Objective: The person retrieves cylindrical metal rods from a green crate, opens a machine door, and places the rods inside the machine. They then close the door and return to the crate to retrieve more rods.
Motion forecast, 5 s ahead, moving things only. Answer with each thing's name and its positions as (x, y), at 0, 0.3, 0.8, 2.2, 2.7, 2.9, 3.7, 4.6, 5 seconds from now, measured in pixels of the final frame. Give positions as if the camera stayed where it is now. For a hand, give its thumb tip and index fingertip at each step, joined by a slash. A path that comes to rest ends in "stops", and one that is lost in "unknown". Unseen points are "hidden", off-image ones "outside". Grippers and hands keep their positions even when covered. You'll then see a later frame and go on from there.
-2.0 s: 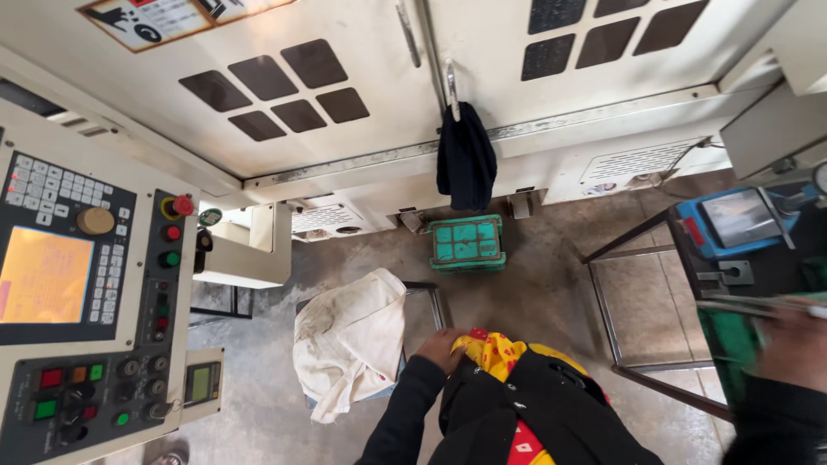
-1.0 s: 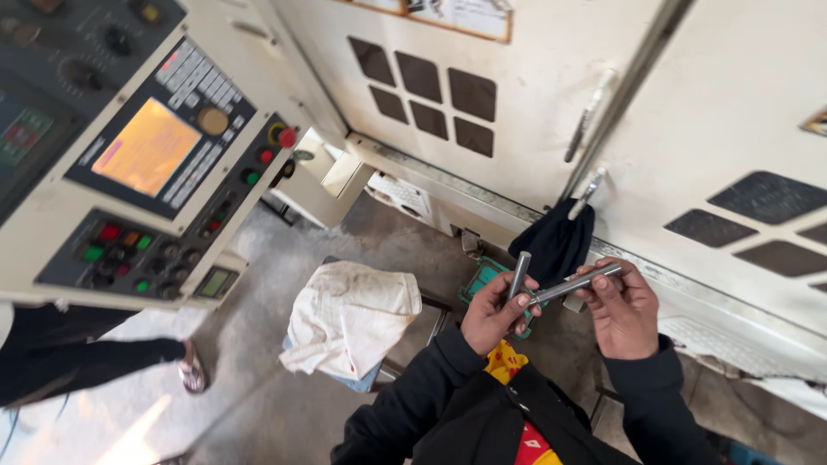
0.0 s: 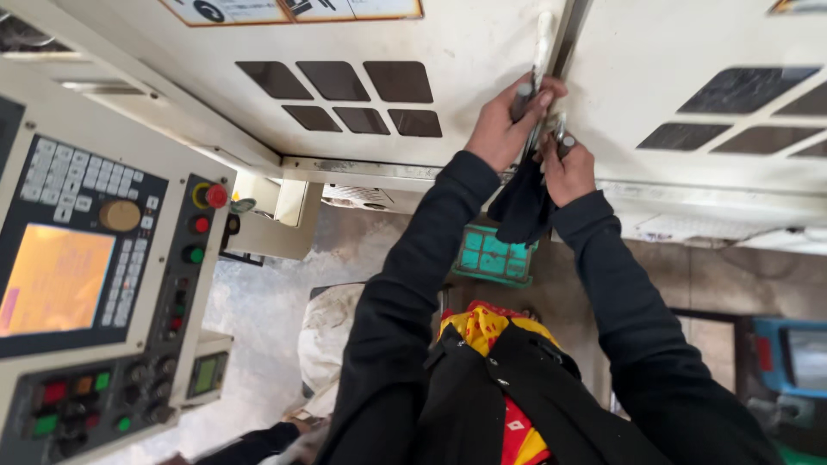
cream sliding machine door with windows: (362, 78) (371, 89) (366, 88) (362, 87) (357, 88) (360, 88) (369, 81) (348, 33) (316, 23)
cream sliding machine door with windows: (711, 84) (706, 117) (713, 132) (671, 152) (666, 154) (664, 153) (662, 142) (748, 83) (783, 69)
cylindrical metal rod: (522, 99) (537, 108) (537, 116) (521, 134) (515, 141) (512, 141) (501, 144) (520, 142) (488, 140)
cylindrical metal rod: (565, 145) (568, 141) (564, 149) (551, 161) (547, 164) (546, 164) (541, 164) (550, 164) (589, 168)
left hand: (550, 95)/(560, 85) (559, 102)/(563, 95) (559, 106)/(562, 99) (546, 123)/(550, 118) (542, 125)/(544, 124) (541, 125)/(544, 125) (533, 126)/(535, 129) (544, 118)/(546, 119) (505, 126)/(506, 130)
right hand: (544, 134)/(540, 149) (554, 141)/(551, 143) (552, 144)/(548, 139) (543, 148)/(545, 149) (541, 153)/(543, 150) (540, 155)/(543, 148) (536, 162)/(539, 151) (538, 154)/(543, 151) (577, 153)/(578, 155)

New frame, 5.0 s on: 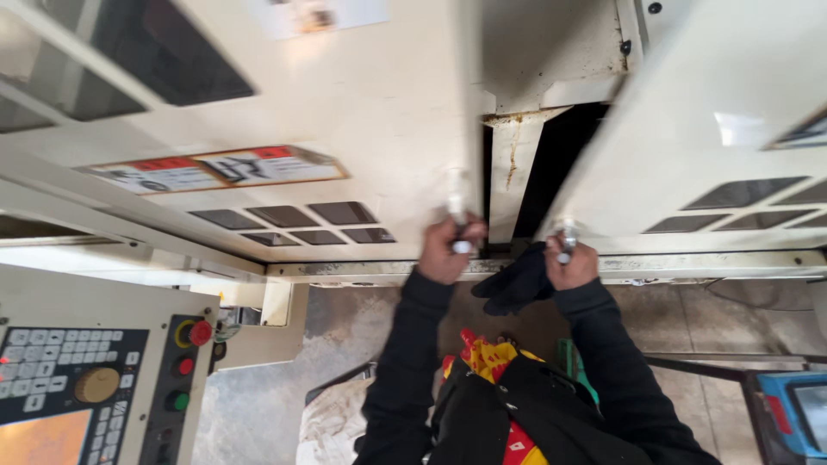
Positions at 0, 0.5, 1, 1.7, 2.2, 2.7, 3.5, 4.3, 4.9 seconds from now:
cream sliding machine door with windows: (278, 161) (166, 167) (56, 200) outside stops
cream sliding machine door with windows: (724, 149) (798, 203) hidden hidden hidden hidden hidden hidden hidden
cylindrical metal rod: (461, 243) (280, 243) (215, 256) (321, 150) (321, 152) (320, 155) (356, 211) (353, 228) (351, 228)
cylindrical metal rod: (565, 254) (781, 245) (605, 244) (424, 244) (417, 238) (409, 243) (384, 187) (282, 100) (281, 106)
machined cylindrical metal rod: hidden (299, 111) (299, 111) (299, 111) (297, 100) (336, 139) (351, 222) hidden hidden
left hand: (476, 228)/(478, 231) (289, 223)/(301, 223) (220, 241)/(198, 231) (324, 153)/(317, 119) (308, 93)/(305, 90) (323, 124)/(336, 116) (357, 213)/(350, 206) (353, 234)/(348, 218) (350, 233)/(345, 217)
right hand: (550, 241)/(552, 241) (771, 222)/(762, 230) (729, 276)/(731, 280) (422, 244)/(416, 239) (414, 234)/(410, 231) (406, 237)/(404, 234) (386, 176)/(396, 160) (272, 89)/(297, 56) (274, 123)/(299, 76)

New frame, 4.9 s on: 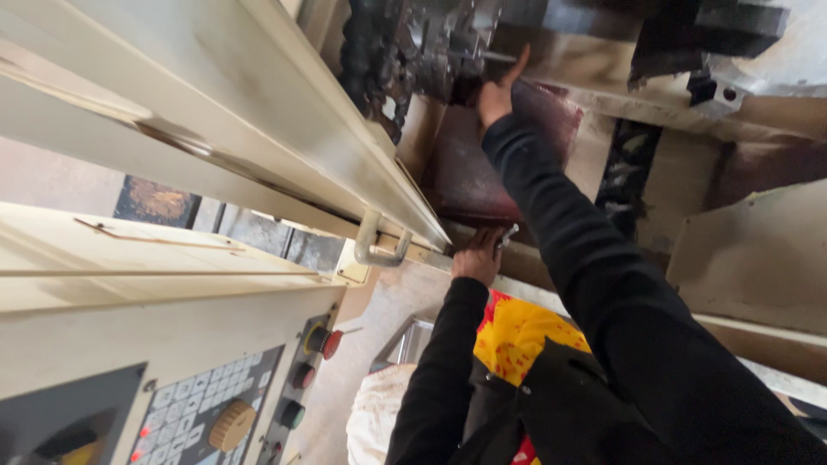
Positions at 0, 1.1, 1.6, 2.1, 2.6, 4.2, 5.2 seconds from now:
cylindrical metal rod: (507, 235) (643, 343) outside outside outside outside outside
machined cylindrical metal rod: hidden (629, 329) outside outside outside (629, 353) (575, 323)
machined cylindrical metal rod: hidden hidden outside outside outside hidden (624, 335)
left hand: (503, 242)/(503, 219) (658, 335)/(647, 325) outside outside outside (681, 390)/(664, 364) (605, 320)/(588, 300)
right hand: (481, 79)/(544, 17) (632, 367)/(659, 340) outside outside outside outside unknown

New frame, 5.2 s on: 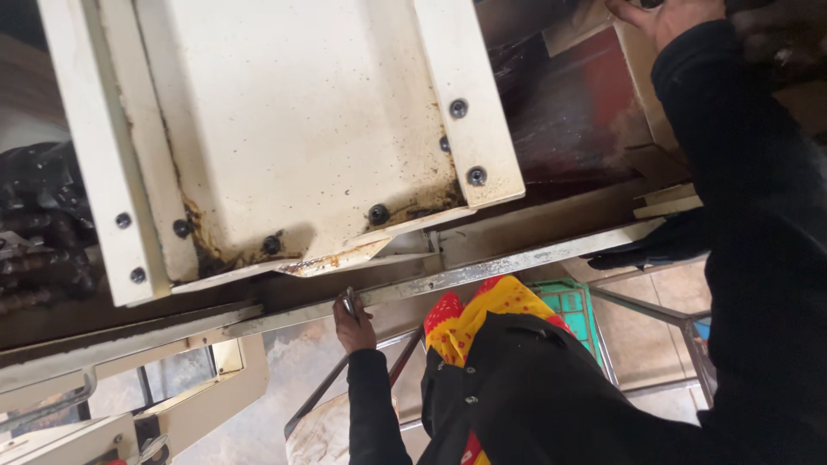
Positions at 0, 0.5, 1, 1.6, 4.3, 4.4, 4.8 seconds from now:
cream sliding machine door with windows: (97, 362) (97, 362) (97, 362) (97, 362) outside outside (4, 394)
cream sliding machine door with windows: outside outside outside hidden hidden (603, 214) (607, 215)
machined cylindrical metal rod: (349, 306) (348, 303) (347, 303) (348, 300) (73, 416) (74, 397) (155, 364)
machined cylindrical metal rod: (354, 302) (353, 300) (349, 301) (350, 299) (59, 434) (61, 413) (144, 381)
left hand: (357, 293)/(344, 284) (356, 294)/(342, 285) (355, 293)/(342, 285) (354, 289)/(343, 282) (60, 404)/(68, 384) (55, 379)/(77, 358) (157, 345)/(159, 341)

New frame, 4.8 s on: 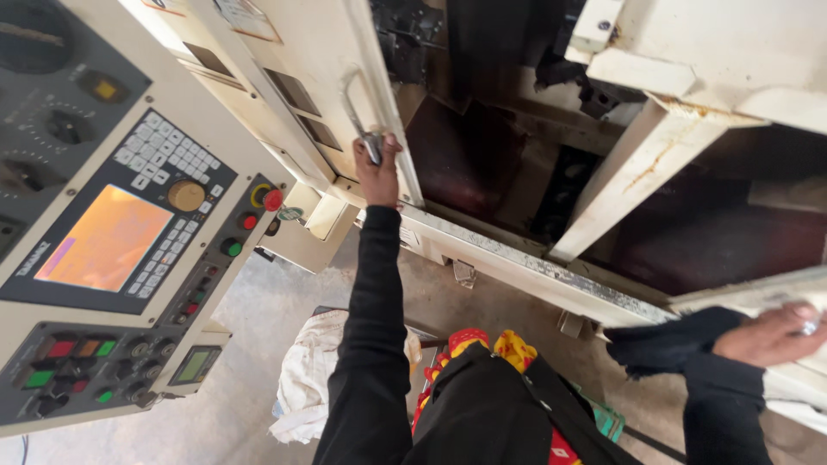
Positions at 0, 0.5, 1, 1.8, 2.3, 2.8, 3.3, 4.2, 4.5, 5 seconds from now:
cream sliding machine door with windows: (304, 84) (413, 96) (452, 123) (450, 203) stops
cream sliding machine door with windows: (782, 304) (795, 280) (738, 251) (668, 339) (685, 327) stops
machined cylindrical metal rod: (372, 149) (517, 216) (585, 243) (402, 460) outside (396, 416) (507, 410) (512, 423) (537, 410) (477, 380)
machined cylindrical metal rod: (379, 145) (523, 212) (592, 239) (407, 457) outside (406, 405) (517, 413) (521, 426) (547, 414) (500, 385)
left hand: (391, 136)/(383, 138) (537, 221)/(533, 212) (605, 254)/(603, 236) (414, 439)/(413, 456) outside (413, 409)/(416, 385) outside outside outside (436, 418)/(442, 395)
right hand: (803, 314)/(793, 308) (699, 271)/(694, 273) (612, 244)/(612, 245) (590, 295)/(615, 262) (524, 337)/(529, 322) (411, 423)/(410, 396) (493, 411)/(495, 419) (501, 422)/(501, 432) (527, 413)/(526, 422) (488, 408)/(484, 413)

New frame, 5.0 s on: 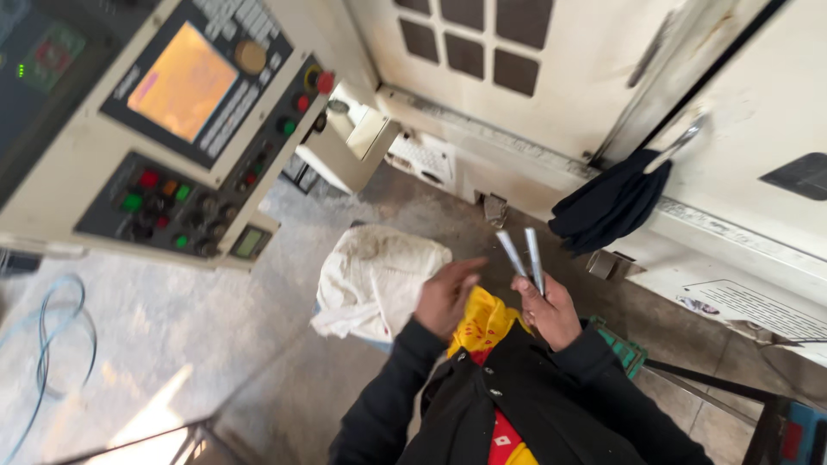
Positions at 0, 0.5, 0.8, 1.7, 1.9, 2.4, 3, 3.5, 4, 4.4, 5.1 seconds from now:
machined cylindrical metal rod: (513, 257) (520, 296) (540, 298) (518, 282) (521, 284) (507, 302) (468, 294) (465, 322) (473, 330) (488, 328) (504, 368)
machined cylindrical metal rod: (535, 261) (551, 293) (569, 299) (560, 277) (558, 285) (546, 314) (753, 374) (528, 340) (528, 346) (522, 345) (529, 345)
left hand: (474, 277)/(480, 259) (514, 312)/(537, 296) (536, 315)/(549, 297) (525, 300)/(532, 280) (540, 313)/(540, 281) (536, 322)/(545, 304) (464, 301)/(492, 273) (439, 312)/(490, 280) (447, 321)/(503, 301) (469, 337)/(523, 315) (520, 371)/(531, 344)
right hand: (522, 279)/(517, 287) (546, 332)/(516, 304) (564, 342)/(533, 303) (554, 313)/(531, 300) (547, 319)/(535, 301) (541, 345)/(551, 304) (583, 302)/(586, 285) (552, 372)/(543, 330) (553, 373)/(545, 335) (557, 372)/(534, 336) (529, 349)/(528, 327)

